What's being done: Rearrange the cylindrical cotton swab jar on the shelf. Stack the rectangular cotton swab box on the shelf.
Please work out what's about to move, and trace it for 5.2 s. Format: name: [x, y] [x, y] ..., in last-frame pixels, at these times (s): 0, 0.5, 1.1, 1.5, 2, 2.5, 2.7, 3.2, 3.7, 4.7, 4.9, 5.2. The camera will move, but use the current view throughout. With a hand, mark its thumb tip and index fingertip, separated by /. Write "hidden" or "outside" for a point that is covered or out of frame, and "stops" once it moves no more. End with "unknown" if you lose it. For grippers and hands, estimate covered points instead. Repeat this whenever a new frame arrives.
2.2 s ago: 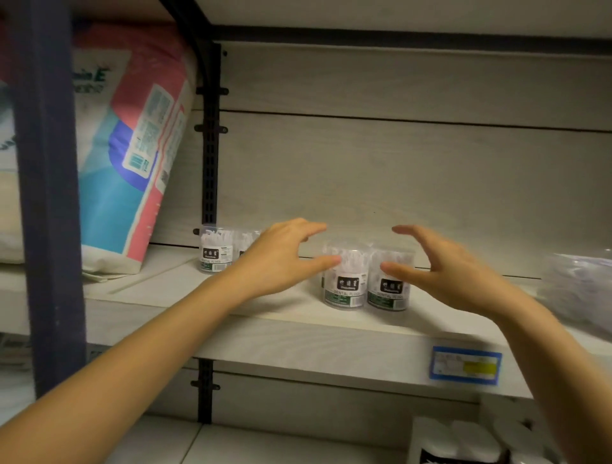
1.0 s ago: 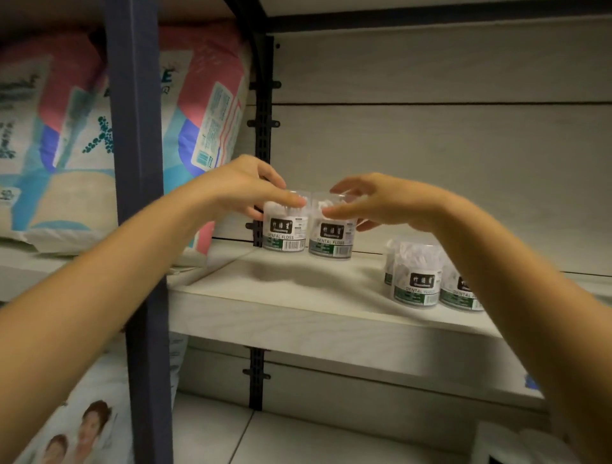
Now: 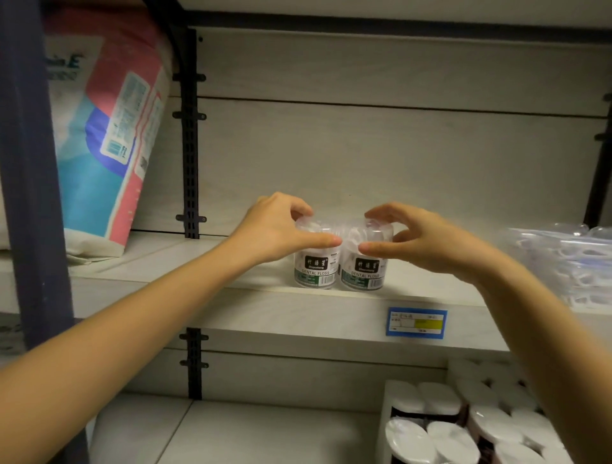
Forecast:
clear rectangular box with purple label: [579, 249] [579, 249] [579, 249] [579, 249] [583, 250] [609, 227] [594, 223] [431, 262] [413, 264] [401, 258] stops
clear rectangular box with purple label: [580, 273] [580, 273] [580, 273] [580, 273] [580, 273] [580, 273] [580, 273] [580, 273] [580, 273] [580, 273] [580, 273] [593, 271]
left hand: [343, 236]/[316, 208] [323, 237]/[310, 214] [430, 244]/[412, 250] [558, 244]/[556, 247] [572, 231]/[566, 250] [589, 232]/[569, 211] [566, 224]/[559, 201] [425, 234]/[419, 231] [406, 238]/[404, 237] [545, 243]/[529, 259] [559, 250]/[530, 275] [568, 252]/[559, 275]
right hand: [357, 243]/[358, 210] [366, 255]/[365, 228] [517, 280]/[504, 274] outside outside/[602, 251] outside outside [450, 258]/[454, 242] [429, 257]/[428, 246] outside outside outside/[611, 282]

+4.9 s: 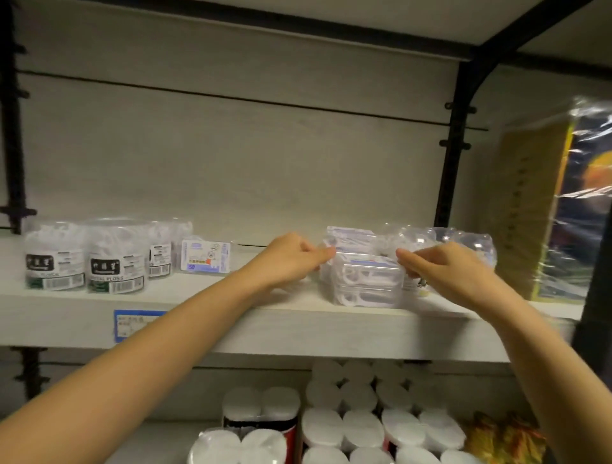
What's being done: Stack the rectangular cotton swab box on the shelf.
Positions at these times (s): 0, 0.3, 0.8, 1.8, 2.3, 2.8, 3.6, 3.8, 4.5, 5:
clear rectangular box with purple label: [367, 271] [370, 269] [366, 247] [259, 263] [263, 258] stops
clear rectangular box with purple label: [367, 295] [367, 295] [367, 295] [367, 295] [367, 295] [367, 295] [369, 274] [371, 249] [234, 273] [205, 262]
left hand: [337, 247]/[322, 273] [344, 249]/[342, 273] [329, 245]/[329, 218] [242, 243]/[244, 232] [244, 235]/[246, 228] [289, 238]/[289, 246] [344, 261]/[347, 262] [339, 241]/[333, 222] [205, 257]/[213, 247] [178, 228]/[179, 231]
right hand: [395, 247]/[406, 277] [395, 256]/[395, 280] [395, 256]/[394, 228] [268, 260]/[266, 244] [272, 255]/[269, 237] [342, 228]/[337, 222] [391, 268]/[386, 272] [399, 248]/[396, 227] [253, 266]/[257, 248] [218, 255]/[230, 242]

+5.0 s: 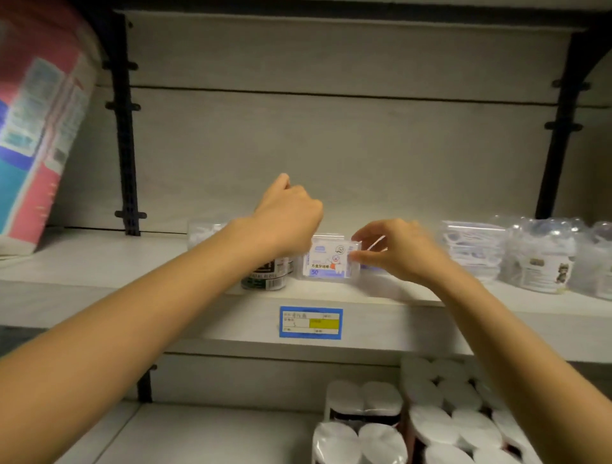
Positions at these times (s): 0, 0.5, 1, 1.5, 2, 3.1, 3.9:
clear rectangular box with purple label: [328, 258] [325, 253] [351, 255] stops
clear rectangular box with purple label: [473, 234] [473, 234] [473, 234] [468, 232] [514, 205] [386, 262] [373, 263]
left hand: [309, 226]/[307, 229] [322, 214]/[316, 215] [446, 219]/[442, 228] [457, 218]/[448, 234] [488, 221]/[470, 198] [378, 240]/[375, 231] [358, 246]/[354, 239]
right hand: [348, 252]/[351, 239] [348, 241]/[349, 227] [518, 204]/[510, 209] [494, 212]/[508, 239] [555, 213]/[555, 190] [410, 266]/[414, 242] [418, 248]/[416, 225]

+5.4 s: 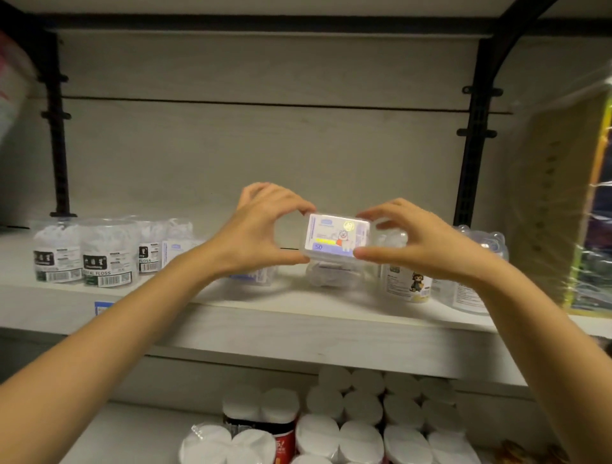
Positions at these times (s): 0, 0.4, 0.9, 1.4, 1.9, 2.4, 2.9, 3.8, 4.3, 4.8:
clear rectangular box with purple label: [337, 236] [335, 256] [240, 257] [146, 266] [160, 264] stops
clear rectangular box with purple label: [335, 275] [335, 275] [335, 275] [335, 275] [335, 275] [335, 275] [335, 275] [316, 266] [249, 254] [234, 272]
left hand: [316, 255]/[318, 211] [309, 273]/[314, 221] [212, 233]/[230, 213] [138, 242]/[158, 232] [151, 241]/[163, 235] [219, 246]/[228, 251] [297, 255]/[304, 257] [287, 256]/[299, 243] [216, 227]/[230, 215] [207, 256]/[228, 231]
right hand: [352, 249]/[352, 214] [359, 249]/[354, 231] [262, 247]/[262, 230] [172, 260]/[172, 245] [183, 255]/[193, 240] [298, 257]/[292, 251] [345, 286]/[349, 254] [321, 299]/[333, 237] [253, 249]/[268, 228] [244, 273]/[256, 243]

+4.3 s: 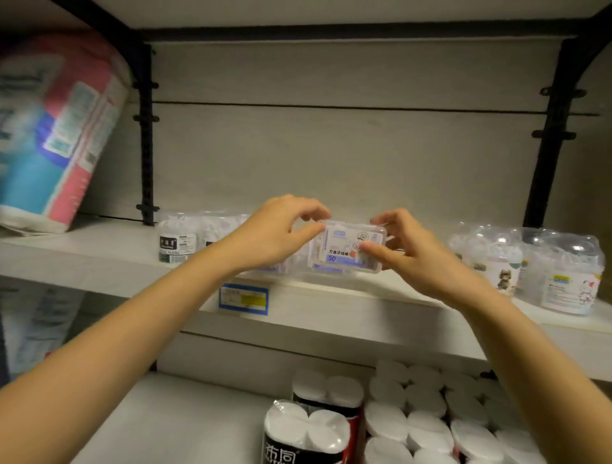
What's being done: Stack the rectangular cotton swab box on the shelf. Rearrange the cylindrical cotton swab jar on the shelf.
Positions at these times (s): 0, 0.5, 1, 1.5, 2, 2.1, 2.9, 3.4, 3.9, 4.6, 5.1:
clear rectangular box with purple label: [351, 247] [329, 262] stops
domed clear jar with green cartoon figure: [495, 263] [495, 263] [495, 263] [495, 263] [501, 265] [503, 265] [433, 236] [398, 250] [397, 248] [418, 252] [435, 255]
domed clear jar with white cartoon cat: [571, 275] [571, 275] [571, 275] [571, 275] [561, 273] [559, 273] [477, 239] [438, 257] [430, 251] stops
domed clear jar with green cartoon figure: [467, 256] [467, 256] [467, 256] [467, 256] [467, 256] [467, 256] [467, 256] [467, 256] [467, 256] [467, 256] [477, 240]
domed clear jar with white cartoon cat: hidden hidden hidden hidden hidden hidden [548, 260] [548, 260] [548, 260] [548, 260] [551, 244]
left hand: [328, 221]/[334, 211] [311, 247]/[325, 226] [307, 243]/[312, 235] [436, 245]/[448, 239] [530, 253]/[503, 223] [526, 256]/[503, 224] [443, 224]/[425, 193] [398, 240]/[391, 209] [396, 234]/[389, 206] [498, 229]/[468, 218] [516, 225]/[484, 209]
right hand: [360, 242]/[367, 224] [342, 263]/[348, 237] [343, 253]/[352, 223] [554, 262]/[544, 251] [554, 257]/[557, 226] [552, 258]/[556, 228] [470, 224]/[469, 191] [434, 239]/[430, 206] [422, 235]/[423, 211] [517, 238]/[526, 219] [527, 228]/[534, 204]

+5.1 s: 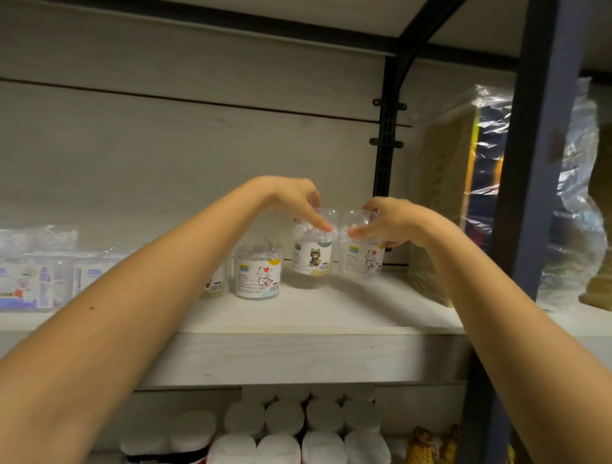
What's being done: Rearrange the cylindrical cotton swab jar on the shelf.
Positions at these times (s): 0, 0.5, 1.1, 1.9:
domed clear jar with green cartoon figure: [314, 245] [287, 255] [179, 279] [177, 280]
domed clear jar with white cartoon cat: [361, 246] [365, 258] [244, 280] [247, 288]
left hand: [335, 229]/[318, 212] [319, 226]/[300, 225] [205, 257]/[198, 226] [201, 198]/[206, 198]
right hand: [346, 231]/[360, 207] [348, 225]/[350, 199] [222, 255]/[253, 221] [262, 196]/[261, 195]

